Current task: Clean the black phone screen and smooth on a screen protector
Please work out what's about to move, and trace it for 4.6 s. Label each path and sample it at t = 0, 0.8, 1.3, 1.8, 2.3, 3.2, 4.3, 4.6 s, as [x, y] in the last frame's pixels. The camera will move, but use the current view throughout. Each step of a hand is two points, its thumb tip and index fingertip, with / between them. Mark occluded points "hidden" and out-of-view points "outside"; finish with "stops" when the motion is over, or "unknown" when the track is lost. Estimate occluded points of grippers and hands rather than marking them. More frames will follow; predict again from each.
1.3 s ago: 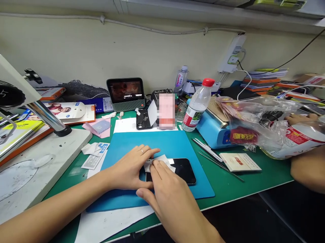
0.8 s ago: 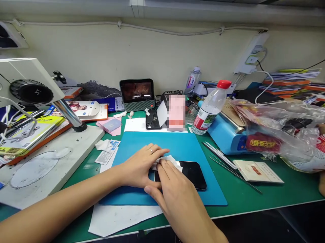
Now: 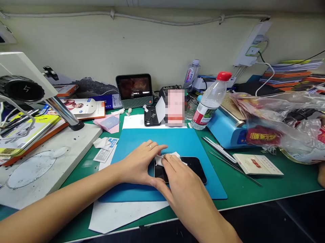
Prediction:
white cleaning wipe: [170, 159] [174, 177] [178, 177] [165, 176] [184, 175] [205, 180] [176, 160] [180, 169]
left hand: [166, 184]/[169, 149] [168, 199]/[170, 154] [164, 169]/[170, 155] [164, 167]/[169, 155] stops
right hand: [153, 182]/[159, 162] [161, 217]/[166, 183] [171, 208]/[168, 183] [153, 214]/[156, 183] [184, 200]/[175, 181] [206, 209]/[198, 182] [164, 192]/[171, 162] [167, 204]/[174, 172]

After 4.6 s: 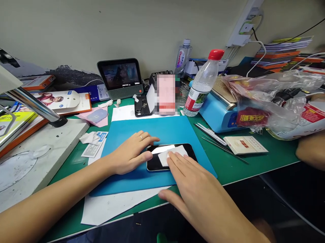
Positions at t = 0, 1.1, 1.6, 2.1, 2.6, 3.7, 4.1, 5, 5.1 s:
white cleaning wipe: [173, 155] [180, 147] [155, 153] [155, 156] [155, 157] [153, 161] [157, 165] [155, 159] [166, 161]
left hand: [155, 153]/[161, 143] [160, 174]/[164, 146] [150, 154]/[164, 146] [153, 147]/[159, 152] [153, 148]/[154, 155] [154, 147]/[158, 153] [153, 147]/[160, 144] [148, 140]/[155, 129] [148, 140]/[156, 129]
right hand: [161, 189]/[167, 159] [166, 170]/[172, 148] [138, 188]/[145, 155] [154, 161]/[160, 162] [156, 160]/[160, 164] [156, 162]/[162, 169] [162, 165]/[163, 168] [131, 212]/[144, 161] [149, 210]/[157, 164]

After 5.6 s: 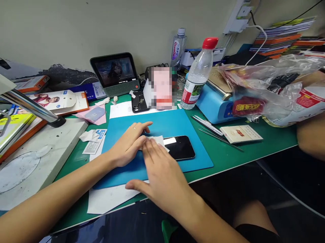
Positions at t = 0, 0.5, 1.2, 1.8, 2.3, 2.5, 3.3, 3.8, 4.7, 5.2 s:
white cleaning wipe: [157, 142] [182, 143] [160, 157] [184, 146] [182, 143] [182, 143] [148, 147] [181, 155] [156, 153] [186, 150]
left hand: [145, 134]/[153, 124] [159, 157]/[160, 135] [150, 143]/[158, 130] [150, 142]/[157, 131] [150, 143]/[158, 130] [150, 143]/[158, 131] [140, 129]/[147, 132] [145, 135]/[149, 138] [144, 137]/[149, 139] [155, 154]/[155, 142]
right hand: [124, 185]/[143, 142] [169, 179]/[174, 144] [142, 222]/[150, 162] [172, 176]/[176, 147] [169, 176]/[174, 146] [169, 177]/[175, 147] [126, 180]/[140, 149] [178, 180]/[173, 158] [154, 193]/[149, 162] [190, 169]/[182, 154]

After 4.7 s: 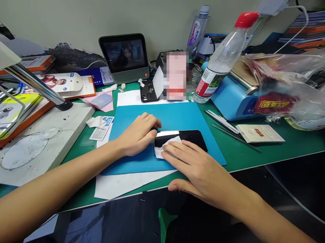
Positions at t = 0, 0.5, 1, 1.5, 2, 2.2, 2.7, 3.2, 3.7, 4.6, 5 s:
white cleaning wipe: [168, 146] [201, 146] [171, 142] [202, 142] [166, 144] [166, 133] [203, 144] [169, 140] [198, 145] [188, 133] [166, 141]
left hand: [156, 128]/[160, 131] [167, 148]/[166, 135] [168, 173]/[178, 125] [168, 169]/[179, 129] [157, 161]/[174, 113] [159, 155]/[173, 113] [167, 164]/[175, 119] [160, 149]/[174, 119] [165, 143]/[174, 120] [163, 139]/[172, 115] [159, 132]/[169, 113]
right hand: [165, 187]/[160, 155] [204, 166]/[195, 149] [148, 181]/[159, 144] [194, 172]/[193, 143] [143, 205]/[157, 147] [145, 169]/[152, 134] [195, 182]/[197, 146] [142, 192]/[154, 144] [178, 174]/[187, 144] [166, 166]/[178, 134] [136, 185]/[153, 141]

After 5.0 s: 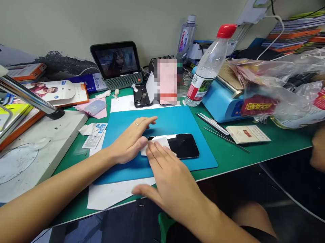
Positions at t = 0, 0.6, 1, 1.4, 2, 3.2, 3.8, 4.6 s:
white cleaning wipe: [156, 146] [173, 138] [158, 155] [188, 143] [168, 121] [173, 122] stops
left hand: [147, 139]/[159, 119] [151, 140]/[158, 122] [148, 133]/[155, 126] [155, 163]/[161, 138] [153, 160]/[158, 130] [151, 157]/[160, 127] [150, 158]/[160, 127] [153, 162]/[162, 125]
right hand: [128, 193]/[145, 147] [155, 162]/[163, 137] [149, 187]/[150, 158] [191, 153]/[181, 143] [168, 122]/[162, 124] [148, 141]/[149, 141] [147, 145]/[147, 139] [151, 163]/[143, 139]

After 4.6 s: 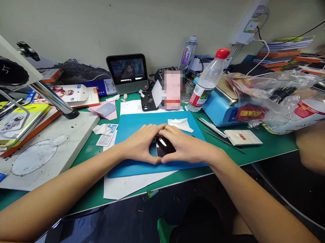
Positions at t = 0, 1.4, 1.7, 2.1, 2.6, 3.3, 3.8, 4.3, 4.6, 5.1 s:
white cleaning wipe: [180, 124] [177, 124] [196, 131] [196, 144] [178, 149] [174, 149] [178, 151] [175, 153] [168, 143] [194, 139]
clear screen protector with black rim: [168, 144] [162, 122] [161, 123] stops
left hand: [162, 159]/[170, 127] [156, 129]/[147, 107] [156, 128]/[151, 113] [168, 164]/[172, 130] [166, 171]/[172, 134] [166, 173]/[174, 134] [166, 172]/[173, 133] [166, 172]/[175, 134] [166, 173]/[175, 128] [168, 172]/[174, 133]
right hand: [161, 159]/[154, 138] [179, 124]/[179, 126] [204, 133]/[203, 135] [196, 158]/[190, 144] [161, 193]/[166, 153] [164, 186]/[163, 154] [168, 184]/[166, 156] [166, 183]/[163, 158] [149, 178]/[152, 147] [183, 161]/[184, 137]

